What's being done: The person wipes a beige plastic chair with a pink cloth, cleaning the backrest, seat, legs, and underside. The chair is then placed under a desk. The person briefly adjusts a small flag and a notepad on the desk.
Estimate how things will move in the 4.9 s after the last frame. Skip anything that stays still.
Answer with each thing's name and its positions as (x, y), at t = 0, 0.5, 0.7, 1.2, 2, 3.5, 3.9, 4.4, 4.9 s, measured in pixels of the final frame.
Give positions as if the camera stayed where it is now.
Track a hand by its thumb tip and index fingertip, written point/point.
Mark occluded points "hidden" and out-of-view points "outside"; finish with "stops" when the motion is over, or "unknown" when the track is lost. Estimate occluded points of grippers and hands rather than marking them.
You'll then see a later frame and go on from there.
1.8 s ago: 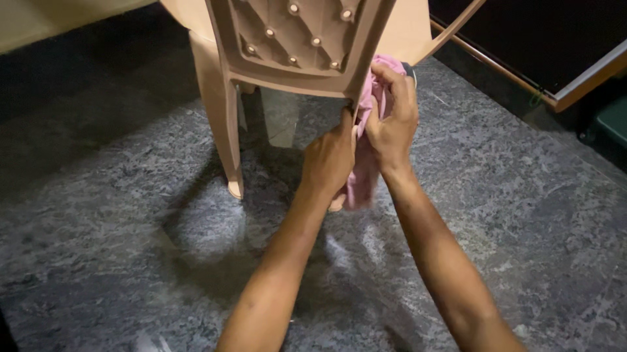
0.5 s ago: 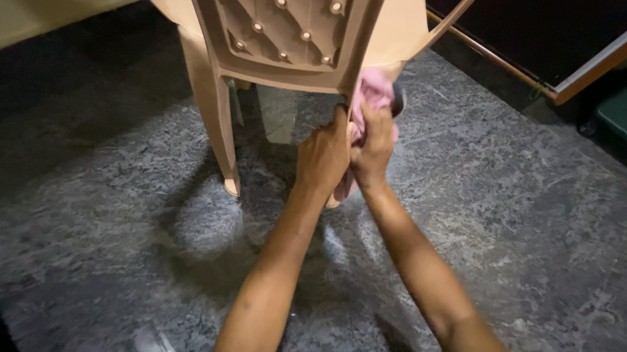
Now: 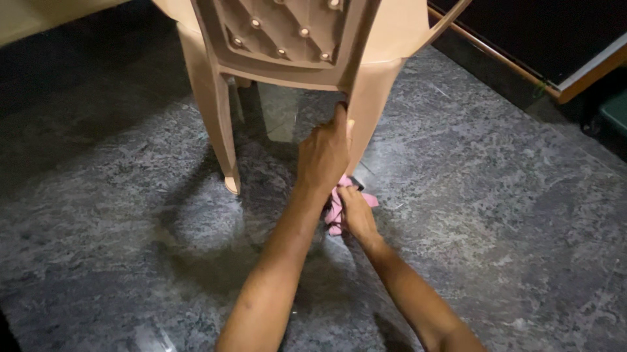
beige plastic chair: (299, 57) (287, 50) (283, 44) (309, 35) (353, 48) (384, 44) (420, 55) (450, 46) (456, 39)
pink cloth: (343, 203) (383, 152) (406, 96) (404, 112) (324, 166) (450, 67) (491, 108) (537, 83) (542, 54)
left hand: (352, 128)/(341, 104) (338, 120)/(327, 91) (338, 119)/(327, 94) (325, 128)/(323, 105) (239, 92)/(228, 86) (293, 116)/(230, 34) (327, 130)/(259, 50) (343, 115)/(276, 19) (350, 108)/(345, 42)
right hand: (342, 202)/(336, 189) (417, 126)/(419, 117) (435, 59)/(462, 29) (433, 54)/(427, 33) (336, 119)/(328, 74) (418, 66)/(421, 56) (463, 92)/(469, 91) (522, 62)/(541, 50) (542, 21)/(551, 3)

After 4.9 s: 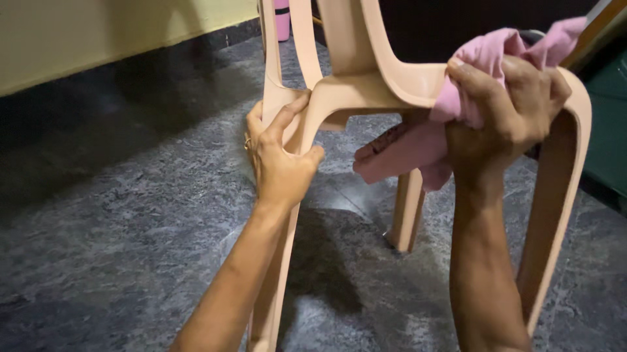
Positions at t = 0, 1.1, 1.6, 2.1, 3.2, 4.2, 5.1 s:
beige plastic chair: (392, 93) (344, 139) (329, 141) (335, 150) (333, 143) (347, 143) (347, 138)
pink cloth: (456, 103) (376, 117) (360, 117) (338, 128) (319, 148) (304, 148) (299, 155)
left hand: (315, 150)/(304, 98) (294, 155)/(288, 126) (283, 155)/(276, 128) (285, 155)/(277, 130) stops
right hand: (451, 79)/(454, 67) (374, 93)/(370, 85) (363, 92)/(356, 84) (340, 119)/(352, 113) (331, 131)/(331, 111) (300, 153)/(301, 130) (289, 155)/(299, 123)

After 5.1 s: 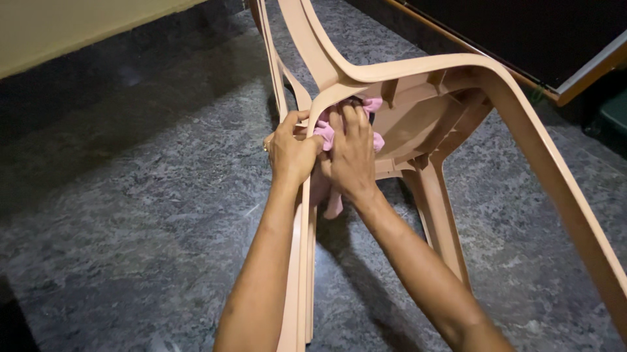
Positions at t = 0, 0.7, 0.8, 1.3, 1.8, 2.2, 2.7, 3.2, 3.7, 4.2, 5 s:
beige plastic chair: (387, 127) (385, 130) (387, 132) (386, 133) (387, 133) (384, 132) (379, 131) (374, 134) stops
pink cloth: (331, 145) (351, 150) (359, 137) (357, 127) (370, 133) (360, 132) (363, 147) (414, 102) (395, 143) (404, 129) (407, 127)
right hand: (319, 144)/(333, 108) (346, 141)/(346, 124) (350, 134)/(366, 107) (352, 118)/(367, 100) (391, 98)/(403, 95) (350, 136)/(367, 100) (384, 135)/(380, 113) (402, 107)/(426, 76) (401, 114)/(406, 99) (421, 106)/(430, 79) (428, 107)/(441, 77)

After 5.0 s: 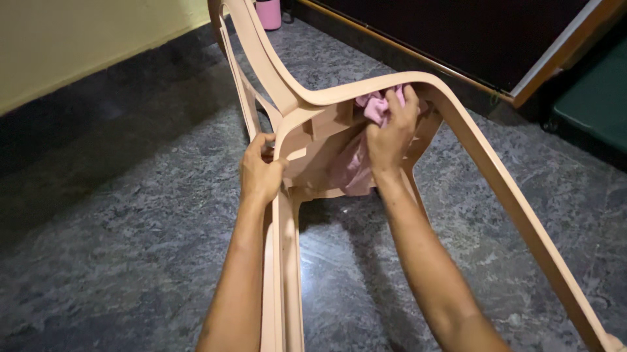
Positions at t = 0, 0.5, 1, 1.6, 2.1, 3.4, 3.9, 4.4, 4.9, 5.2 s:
beige plastic chair: (335, 145) (337, 139) (337, 142) (341, 144) (340, 138) (352, 112) (327, 127) (324, 129) (322, 133) (316, 130)
pink cloth: (365, 135) (356, 152) (379, 137) (380, 182) (437, 208) (337, 120) (303, 218) (291, 197) (300, 98) (294, 120)
left hand: (285, 161)/(278, 140) (283, 161)/(276, 138) (285, 161)/(277, 139) (280, 157)/(273, 134) (267, 146)/(260, 131) (243, 130)/(251, 128) (259, 118)/(245, 103) (264, 127)/(241, 76) (251, 136)/(237, 78) (253, 135)/(238, 78)
right hand: (382, 114)/(387, 86) (379, 127)/(382, 103) (395, 96)/(406, 80) (433, 136)/(425, 132) (487, 148)/(438, 124) (317, 138)/(307, 111) (261, 169)/(250, 146) (297, 161)/(282, 149) (296, 99)/(299, 94) (285, 117)/(284, 102)

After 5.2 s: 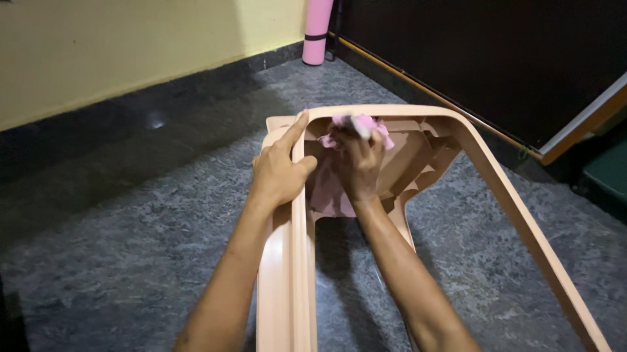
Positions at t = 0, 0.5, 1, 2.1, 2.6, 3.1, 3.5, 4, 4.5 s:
beige plastic chair: (367, 164) (367, 164) (372, 164) (371, 162) (371, 162) (346, 160) (352, 158) (364, 161) (362, 160)
pink cloth: (343, 152) (337, 159) (343, 150) (340, 150) (352, 156) (333, 161) (362, 151) (355, 158) (363, 162)
left hand: (309, 161)/(305, 110) (302, 163)/(300, 113) (320, 156)/(310, 110) (314, 162)/(308, 112) (314, 162)/(309, 113) (272, 163)/(273, 113) (285, 163)/(285, 113) (304, 162)/(303, 112) (309, 163)/(307, 113)
right hand: (335, 147)/(338, 135) (328, 151)/(331, 127) (327, 153)/(332, 123) (310, 151)/(309, 124) (301, 148)/(308, 127) (325, 153)/(328, 136) (314, 152)/(322, 132) (338, 148)/(344, 128) (386, 147)/(383, 129)

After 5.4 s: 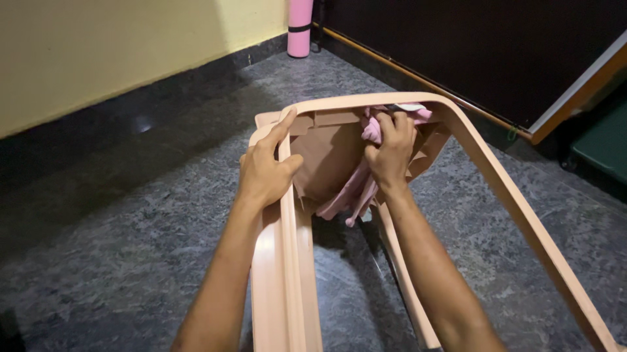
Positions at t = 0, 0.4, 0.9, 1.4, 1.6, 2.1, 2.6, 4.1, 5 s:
beige plastic chair: (348, 158) (345, 156) (348, 160) (348, 161) (341, 160) (325, 154) (315, 153) (337, 157) (312, 154)
pink cloth: (370, 152) (371, 153) (391, 165) (395, 155) (397, 154) (387, 220) (388, 201) hidden (334, 205)
left hand: (296, 160)/(292, 107) (296, 159)/(291, 105) (293, 161)/(288, 108) (294, 162)/(289, 109) (288, 162)/(284, 110) (240, 168)/(241, 116) (233, 170)/(230, 125) (269, 135)/(255, 140) (285, 160)/(244, 144)
right hand: (372, 143)/(377, 114) (372, 140)/(379, 112) (406, 134)/(419, 123) (397, 130)/(406, 113) (395, 133)/(408, 117) (421, 158)/(471, 157) (446, 136)/(474, 125) (266, 164)/(302, 131) (333, 171)/(335, 149)

